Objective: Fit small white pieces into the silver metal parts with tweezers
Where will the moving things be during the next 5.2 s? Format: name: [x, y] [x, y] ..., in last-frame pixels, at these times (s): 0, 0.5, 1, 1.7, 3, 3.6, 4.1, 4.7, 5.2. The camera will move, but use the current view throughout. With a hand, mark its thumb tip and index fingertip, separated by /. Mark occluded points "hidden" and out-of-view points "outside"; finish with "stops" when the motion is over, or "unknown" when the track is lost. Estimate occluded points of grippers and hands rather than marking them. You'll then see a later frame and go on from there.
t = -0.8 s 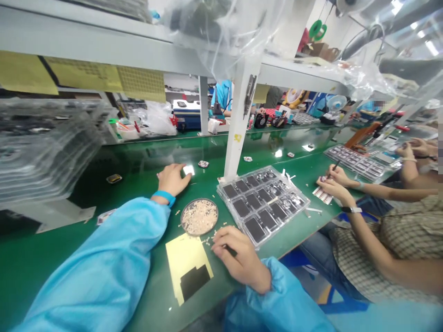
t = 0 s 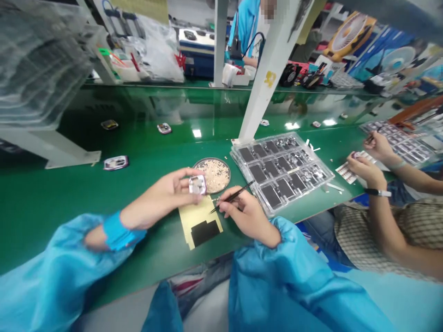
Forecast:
black tweezers: [234, 196] [226, 199] [231, 203] [225, 208] [237, 207] [305, 154] [303, 149] [222, 203] [221, 200]
purple-rimmed silver casing: [197, 184] [184, 215] [184, 214] [182, 215] [182, 210] [185, 215] [181, 219] [184, 215] [185, 214]
left hand: [206, 193]/[206, 174] [199, 211]/[203, 204] [199, 207]/[203, 202] [200, 206]/[203, 201] [196, 200]/[200, 191] [200, 205]/[196, 193] [190, 196]/[201, 193] [194, 213]/[203, 191] [199, 216]/[205, 193]
right hand: [222, 204]/[222, 200] [214, 211]/[214, 207] [216, 209]/[218, 205] [213, 212]/[212, 210] [215, 213]/[221, 211] [297, 159]/[299, 158] [295, 154]/[300, 154] [205, 213]/[210, 220] [204, 210]/[214, 218]

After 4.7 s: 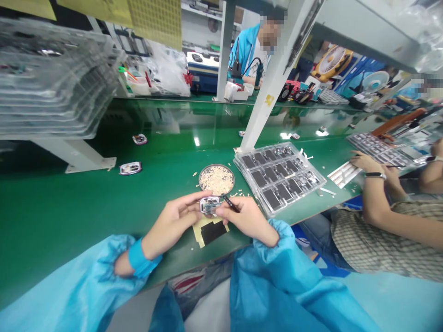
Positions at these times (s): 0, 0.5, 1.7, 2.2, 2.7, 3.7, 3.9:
black tweezers: [230, 203] [228, 201] [228, 195] [226, 197] [222, 199] [225, 205] [223, 204]
small black screen module: [213, 206] [211, 205] [209, 202] [208, 203] [207, 204] stops
right hand: [215, 211]/[219, 219] [215, 209]/[222, 217] [211, 207]/[215, 195] [207, 207]/[212, 197] [206, 207]/[214, 208] [212, 207]/[210, 203] [212, 207]/[209, 203]

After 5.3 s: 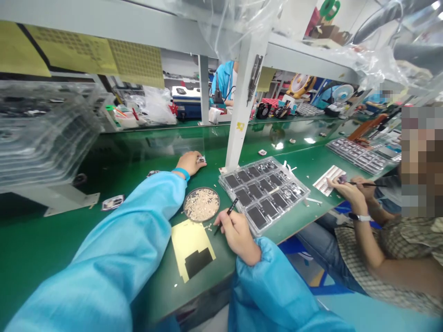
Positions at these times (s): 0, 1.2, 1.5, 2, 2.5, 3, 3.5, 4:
black tweezers: [227, 214] [212, 229] [212, 230] [212, 231] [212, 231] [223, 225] [218, 237] [217, 237]
blue-rimmed silver casing: [201, 160] [180, 244] [180, 243] [174, 243] [177, 247] [178, 244] stops
left hand: [207, 161]/[204, 155] [193, 232]/[192, 228] [191, 235]/[192, 226] [188, 235]/[188, 231] [191, 243]/[194, 234] [193, 235]/[190, 232] [194, 238]/[193, 233] [194, 238]/[193, 233]
right hand: [221, 214]/[215, 226] [202, 240]/[202, 238] [202, 241]/[201, 238] [202, 241]/[202, 240] [202, 242]/[202, 240] [212, 232]/[214, 231] [206, 241]/[202, 241] [204, 242]/[200, 241]

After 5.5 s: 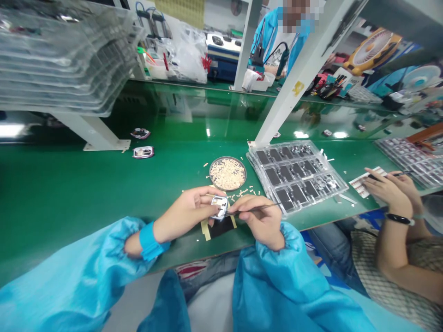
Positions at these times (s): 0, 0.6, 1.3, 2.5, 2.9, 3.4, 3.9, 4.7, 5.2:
black tweezers: [255, 208] [295, 203] [337, 185] [245, 194] [243, 192] [241, 192] [240, 193] [241, 192] [236, 204]
blue-rimmed silver casing: [219, 207] [197, 195] [201, 209] [214, 196] stops
small black screen module: hidden hidden [321, 187] [222, 198] [222, 198] [219, 197] [222, 198] hidden hidden
left hand: [227, 206]/[227, 196] [224, 198]/[216, 184] [234, 212]/[227, 208] [221, 206]/[221, 188] [221, 201]/[223, 187] [217, 196]/[221, 185] [226, 204]/[227, 191] [220, 203]/[226, 193] [217, 203]/[225, 192]
right hand: [242, 216]/[242, 212] [286, 202]/[275, 201] [321, 180]/[320, 185] [229, 199]/[233, 207] [224, 201]/[230, 191] [223, 199]/[226, 193] [220, 202]/[224, 198] [223, 202]/[227, 194] [227, 205]/[222, 198]

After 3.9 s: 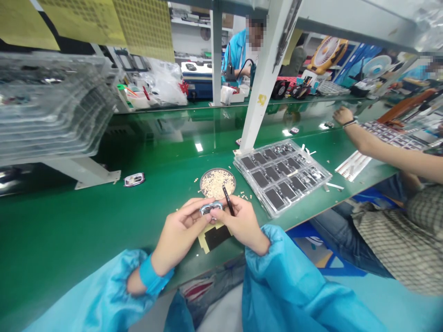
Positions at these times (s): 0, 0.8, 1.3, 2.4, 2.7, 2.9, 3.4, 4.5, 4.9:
black tweezers: [228, 201] [229, 200] [226, 212] [246, 196] [245, 195] [247, 199] [236, 208] [233, 213] [231, 213]
blue-rimmed silver casing: [212, 209] [213, 209] [211, 208] [161, 147] stops
purple-rimmed silver casing: [239, 141] [239, 141] [239, 141] [239, 141] [242, 136] [243, 133] [204, 221] [200, 224] [197, 223]
left hand: [215, 214]/[215, 202] [211, 214]/[216, 204] [209, 215]/[215, 203] [208, 143]/[205, 138] unknown
right hand: [210, 214]/[215, 208] [213, 213]/[216, 204] [217, 215]/[212, 209] [239, 197]/[233, 207] [239, 196]/[237, 207] [240, 195]/[236, 206] [227, 215]/[228, 210] [226, 219]/[229, 217] [222, 219]/[223, 217]

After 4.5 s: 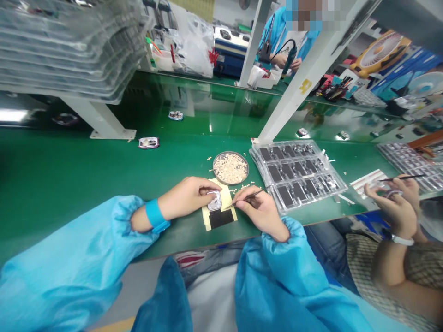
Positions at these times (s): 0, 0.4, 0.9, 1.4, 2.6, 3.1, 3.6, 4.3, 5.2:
black tweezers: [244, 198] [240, 198] [238, 197] [243, 192] [272, 203] [335, 158] [325, 156] [326, 156] [319, 163]
purple-rimmed silver casing: [214, 200] [211, 199] [211, 199] [211, 199] [216, 199] [222, 197] [227, 194] [234, 203] [224, 198]
small black screen module: hidden hidden hidden hidden hidden hidden hidden [319, 161] [306, 164]
left hand: [215, 196]/[222, 192] [211, 196]/[219, 192] [211, 196]/[220, 191] [211, 196]/[220, 191] [213, 197]/[219, 189] [216, 196]/[216, 183] [216, 194]/[218, 179] [229, 198]/[229, 190] [230, 191]/[226, 189]
right hand: [236, 202]/[238, 201] [231, 202]/[232, 201] [230, 200]/[231, 199] [230, 196]/[230, 195] [258, 206]/[251, 209] [324, 160]/[326, 162] [317, 164]/[320, 161] [318, 161]/[322, 155] [305, 161]/[310, 161]

